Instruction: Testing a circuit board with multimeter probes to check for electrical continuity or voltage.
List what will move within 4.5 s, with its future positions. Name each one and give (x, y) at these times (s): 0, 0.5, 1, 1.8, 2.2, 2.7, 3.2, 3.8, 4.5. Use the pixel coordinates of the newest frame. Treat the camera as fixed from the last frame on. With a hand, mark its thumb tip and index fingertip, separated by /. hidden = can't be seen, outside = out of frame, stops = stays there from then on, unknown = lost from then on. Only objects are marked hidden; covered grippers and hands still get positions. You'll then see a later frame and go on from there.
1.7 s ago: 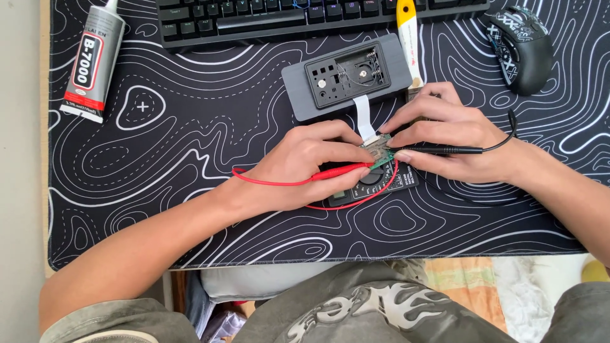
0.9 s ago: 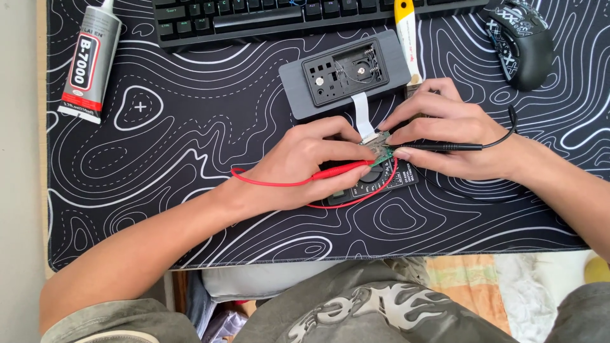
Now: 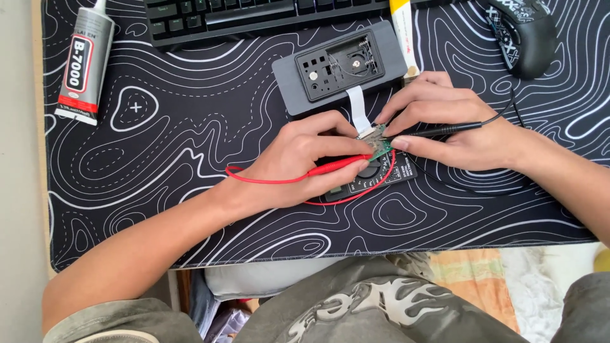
black multimeter probe: (437, 131) (434, 137) (438, 131) (453, 103) (443, 137) (441, 136) (437, 141) (437, 137) (437, 135)
left hand: (364, 166)/(374, 152) (365, 166)/(373, 152) (358, 164)/(364, 156) (353, 165)/(357, 161) (364, 155)/(373, 146) stops
right hand: (396, 146)/(388, 138) (392, 147)/(388, 139) (397, 143)/(390, 134) (409, 110)/(404, 106) (405, 149)/(394, 140) (398, 146)/(394, 142) stops

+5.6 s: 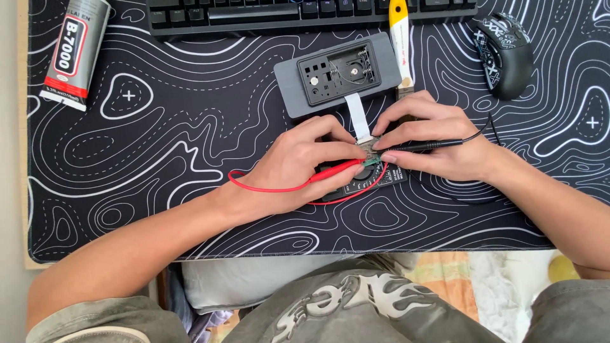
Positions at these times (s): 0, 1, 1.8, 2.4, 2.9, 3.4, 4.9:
red multimeter probe: (335, 171) (335, 169) (315, 151) (313, 149) (309, 144) (309, 139) (308, 135)
black multimeter probe: (420, 146) (433, 150) (418, 147) (405, 98) (387, 125) (391, 116) (401, 115)
small green circuit board: (370, 152) (374, 151) (358, 135) (352, 132) (350, 128) (348, 121) (347, 120)
gray device housing with ribbon cable: (337, 74) (337, 74) (335, 58) (325, 53) (316, 57) stops
black multimeter: (359, 175) (359, 175) (340, 155) (335, 153) (334, 150) (334, 144) (339, 144)
left hand: (358, 167)/(365, 159) (361, 167)/(368, 156) (344, 149)/(351, 139) (338, 146)/(347, 136) (337, 142)/(344, 131) (334, 134)/(341, 125) (330, 135)/(339, 127)
right hand: (383, 155)/(378, 151) (397, 164)/(388, 152) (388, 157)/(384, 141) (381, 111)/(376, 95) (359, 172)/(353, 120) (385, 142)/(363, 116) (365, 121)/(372, 109)

